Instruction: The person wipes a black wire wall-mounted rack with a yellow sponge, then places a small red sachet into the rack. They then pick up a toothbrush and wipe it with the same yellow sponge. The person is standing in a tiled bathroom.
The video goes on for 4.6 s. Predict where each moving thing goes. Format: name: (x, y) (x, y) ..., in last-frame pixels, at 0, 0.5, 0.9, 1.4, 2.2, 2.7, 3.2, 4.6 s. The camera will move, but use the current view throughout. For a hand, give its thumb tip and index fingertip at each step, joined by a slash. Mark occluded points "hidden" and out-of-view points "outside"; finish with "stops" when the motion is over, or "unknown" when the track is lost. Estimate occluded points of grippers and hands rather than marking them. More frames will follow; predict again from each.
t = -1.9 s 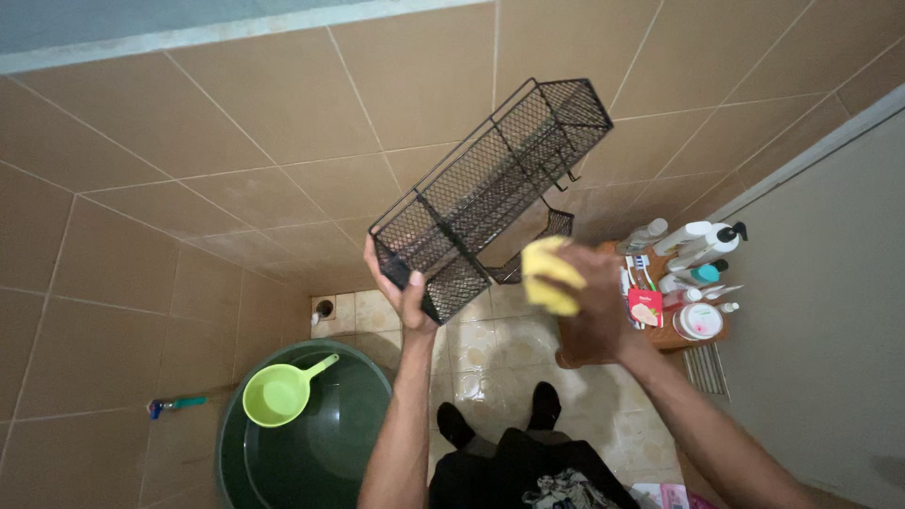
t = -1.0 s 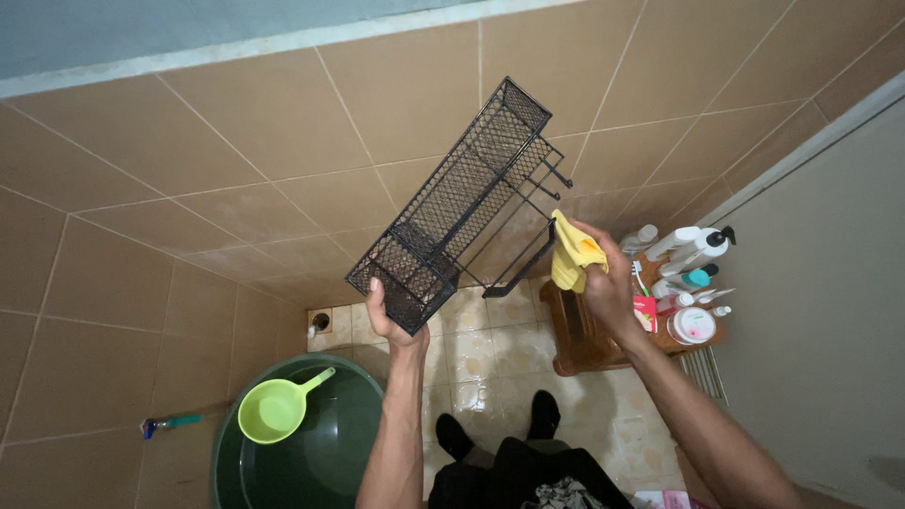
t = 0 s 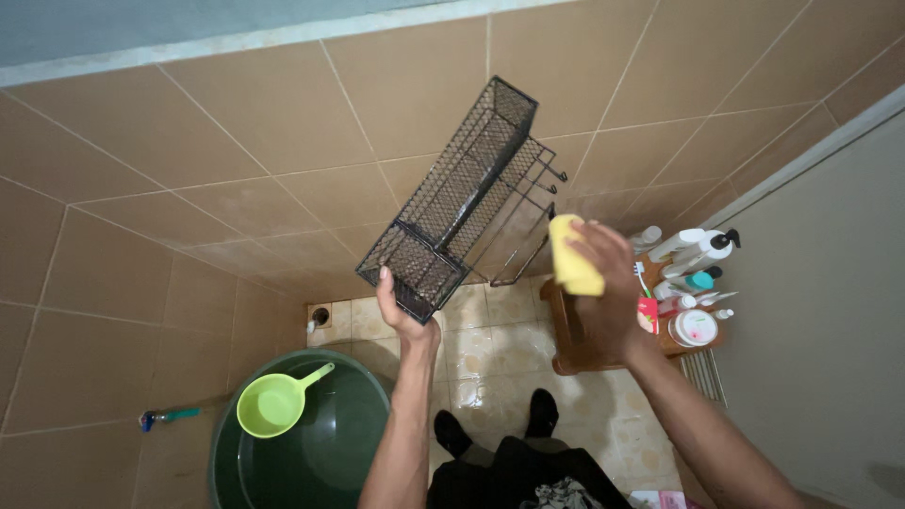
yellow sponge cloth: (573, 256) (578, 249) (578, 251) (557, 269) (537, 307) (561, 276) (565, 266) (545, 301)
right hand: (568, 269)/(568, 240) (574, 282)/(560, 250) (572, 282)/(561, 249) (553, 294)/(552, 260) (547, 326)/(532, 290) (559, 292)/(557, 265) (558, 280)/(563, 254) (547, 308)/(550, 287)

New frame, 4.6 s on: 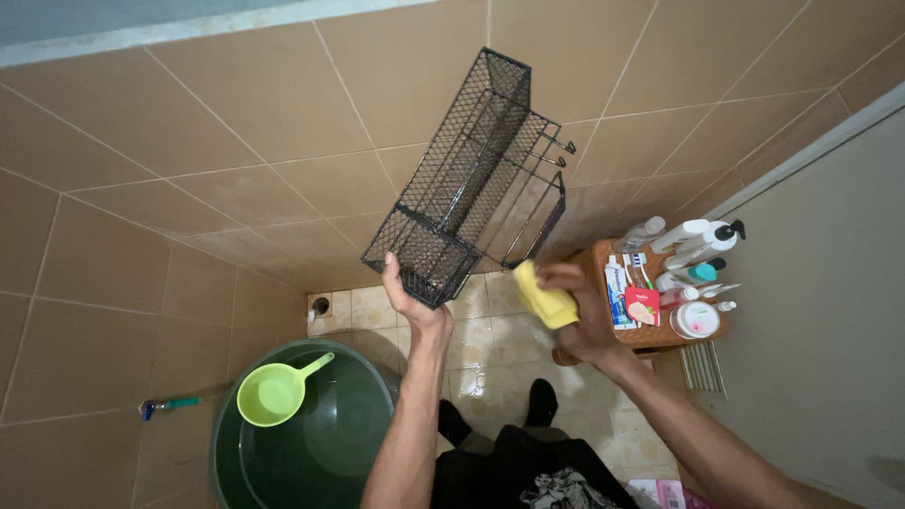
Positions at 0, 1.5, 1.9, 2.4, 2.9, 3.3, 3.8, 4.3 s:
black wire mesh rack: (457, 181) (460, 206) (485, 213) (471, 210) (493, 209) (479, 204) (497, 203) (502, 207)
yellow sponge cloth: (544, 297) (590, 228) (556, 191) (574, 182) (528, 225) (551, 227) (508, 277) (513, 265)
left hand: (387, 260)/(410, 238) (391, 278)/(389, 253) (411, 281)/(397, 253) (401, 274)/(390, 248) (432, 269)/(402, 241) (418, 262)/(388, 237) (435, 252)/(402, 231) (450, 252)/(404, 227)
right hand: (547, 303)/(550, 282) (603, 231)/(607, 202) (564, 185)/(554, 170) (590, 186)/(584, 158) (531, 223)/(545, 194) (561, 227)/(571, 196) (529, 302)/(499, 284) (533, 290)/(499, 250)

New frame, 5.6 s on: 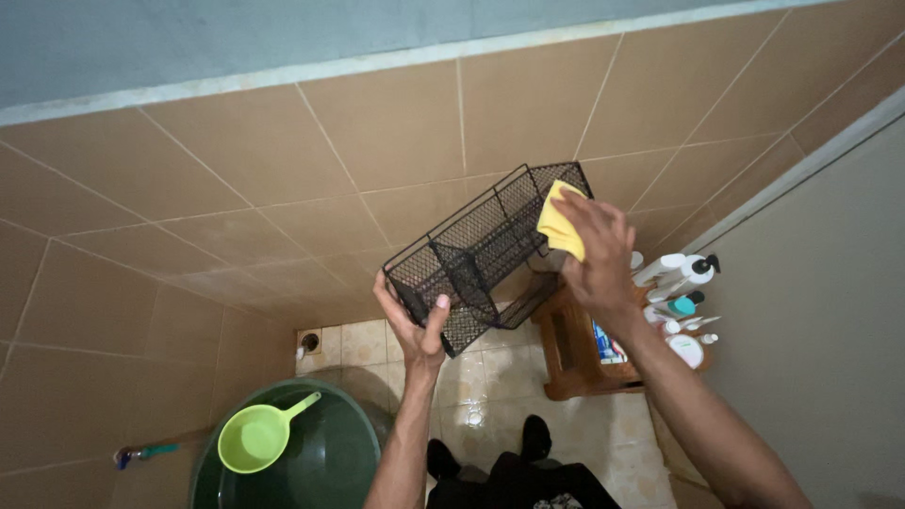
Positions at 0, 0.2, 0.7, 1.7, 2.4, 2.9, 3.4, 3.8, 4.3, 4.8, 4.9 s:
black wire mesh rack: (486, 252) (487, 248) (502, 253) (532, 270) (551, 295) (551, 306) (592, 319) (626, 331) (634, 327) (641, 319) (644, 325)
yellow sponge cloth: (563, 219) (525, 266) (546, 263) (606, 265) (676, 283) (686, 309) (731, 373) (716, 369) (701, 362) (687, 348) (687, 348)
left hand: (442, 299)/(389, 266) (454, 298)/(394, 262) (487, 306)/(411, 260) (499, 328)/(427, 277) (508, 348)/(452, 276) (511, 351)/(468, 275) (547, 356)/(502, 285) (591, 365)/(543, 298) (605, 361)/(557, 298) stops
right hand: (571, 260)/(557, 208) (545, 293)/(518, 253) (563, 286)/(535, 256) (613, 294)/(595, 255) (661, 314)/(654, 274) (675, 340)/(678, 298) (732, 374)/(744, 366) (717, 371)/(726, 374) (702, 364)/(709, 365) (733, 355)/(751, 365) (756, 332)/(744, 331)

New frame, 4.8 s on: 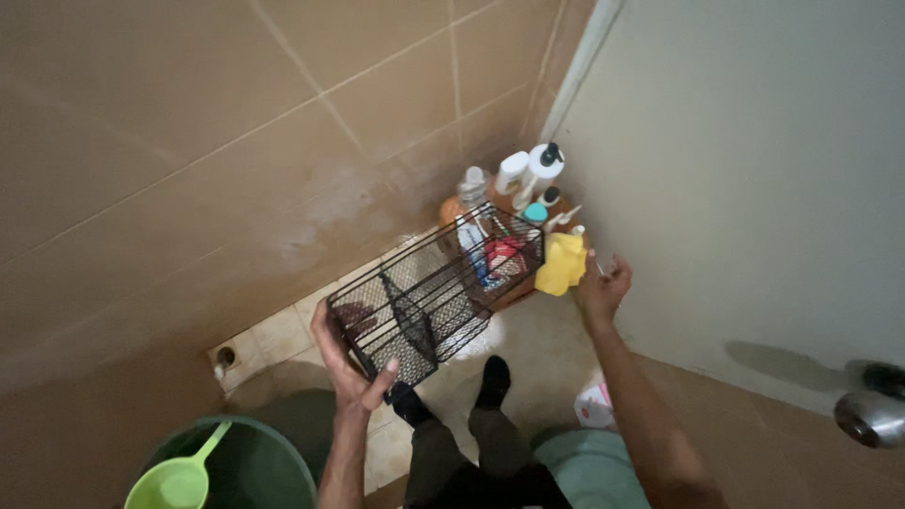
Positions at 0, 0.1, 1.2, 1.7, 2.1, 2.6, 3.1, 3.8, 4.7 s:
black wire mesh rack: (431, 290) (422, 307) outside outside outside hidden hidden hidden hidden
left hand: (394, 358)/(326, 301) (377, 369)/(311, 306) outside outside outside outside unknown
right hand: (587, 254)/(610, 255) (585, 236)/(583, 232) (91, 380)/(99, 261) outside outside outside unknown

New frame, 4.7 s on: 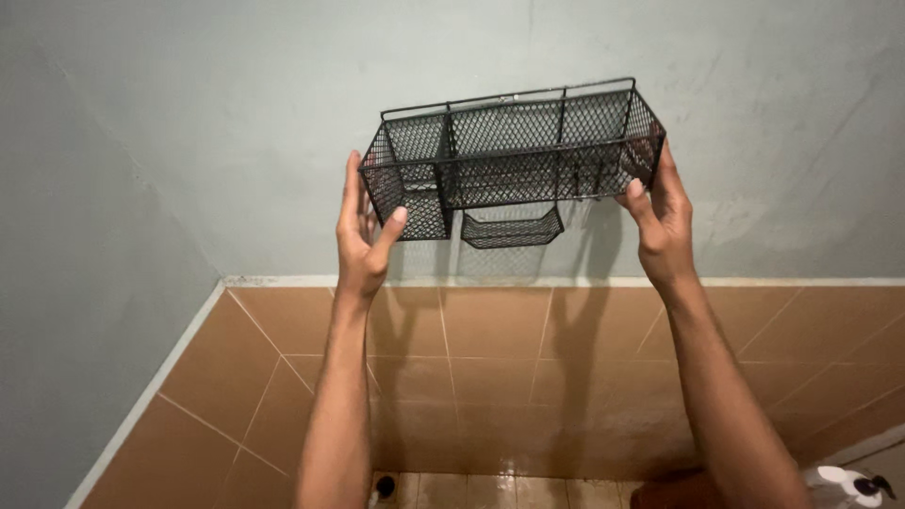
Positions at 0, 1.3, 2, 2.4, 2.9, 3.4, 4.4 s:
black wire mesh rack: (508, 158) (487, 215) stops
left hand: (404, 212)/(356, 154) (444, 281)/(410, 242) (549, 404)/(547, 381) outside/(649, 487) outside outside outside
right hand: (630, 182)/(652, 129) (637, 269)/(677, 218) (650, 426)/(669, 393) outside outside outside outside

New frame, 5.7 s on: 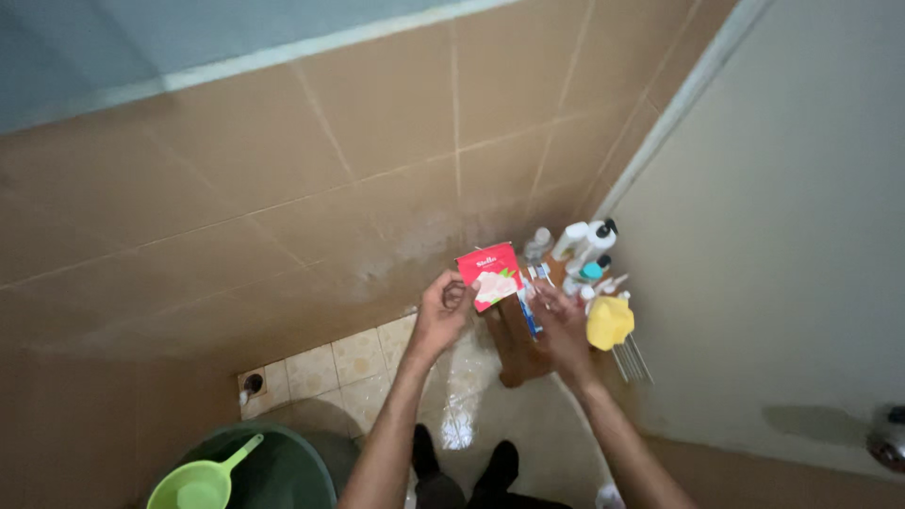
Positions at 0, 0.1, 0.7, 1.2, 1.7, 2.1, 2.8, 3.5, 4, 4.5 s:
small red sachet: (491, 276) (477, 273) (367, 259) (287, 266) (270, 258) (253, 222) (139, 100) (125, 54) (128, 49) (132, 51)
left hand: (478, 286)/(476, 285) (459, 285)/(457, 284) (308, 284)/(299, 278) (202, 291)/(197, 281) (183, 286)/(184, 279) (164, 232)/(161, 222) (35, 120)/(27, 107) (30, 68)/(32, 66) (43, 66)/(37, 59) (51, 64)/(49, 61)
right hand: (529, 300)/(530, 285) (522, 286)/(528, 264) (336, 227)/(343, 226) (213, 253)/(213, 253) (175, 200)/(187, 199) (151, 163)/(156, 158) outside outside outside outside

